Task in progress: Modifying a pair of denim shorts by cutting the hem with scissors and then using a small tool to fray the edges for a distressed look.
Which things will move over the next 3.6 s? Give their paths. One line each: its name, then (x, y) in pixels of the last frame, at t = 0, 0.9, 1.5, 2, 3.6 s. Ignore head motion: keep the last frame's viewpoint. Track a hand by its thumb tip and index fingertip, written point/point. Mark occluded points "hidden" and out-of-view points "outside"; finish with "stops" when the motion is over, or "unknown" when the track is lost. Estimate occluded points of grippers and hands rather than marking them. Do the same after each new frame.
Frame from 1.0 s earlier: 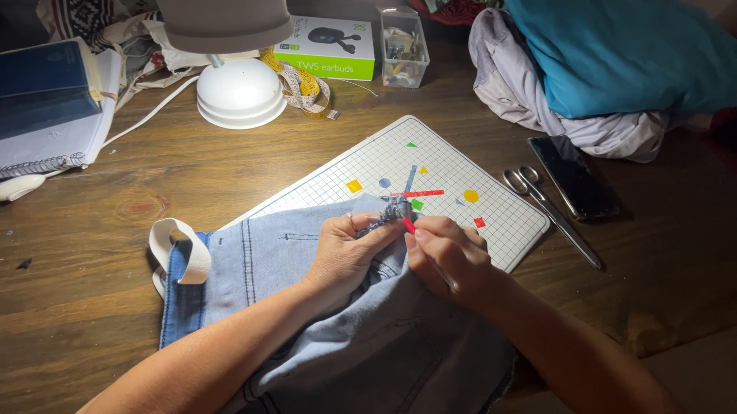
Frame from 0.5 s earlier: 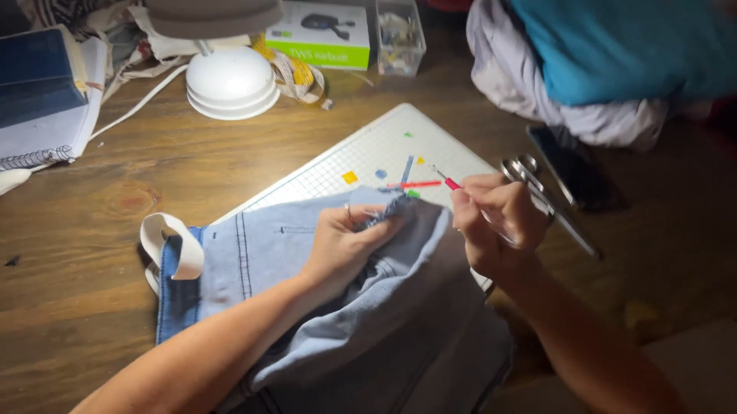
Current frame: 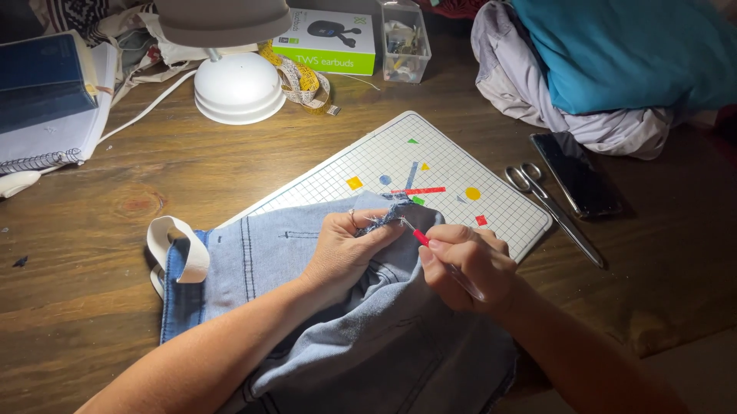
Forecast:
light blue denim shorts: (346, 308) (343, 316) (339, 310) (336, 328) hidden
red seam ripper: (423, 239) (473, 158) (420, 206) (443, 218) (504, 201)
left hand: (405, 226)/(406, 215) (418, 248)/(422, 235) (353, 167)/(364, 171) (412, 216)/(413, 212) unknown
right hand: (424, 254)/(427, 251) (483, 156)/(484, 179) (433, 207)/(426, 202) (466, 215)/(466, 212) (476, 205)/(457, 202)

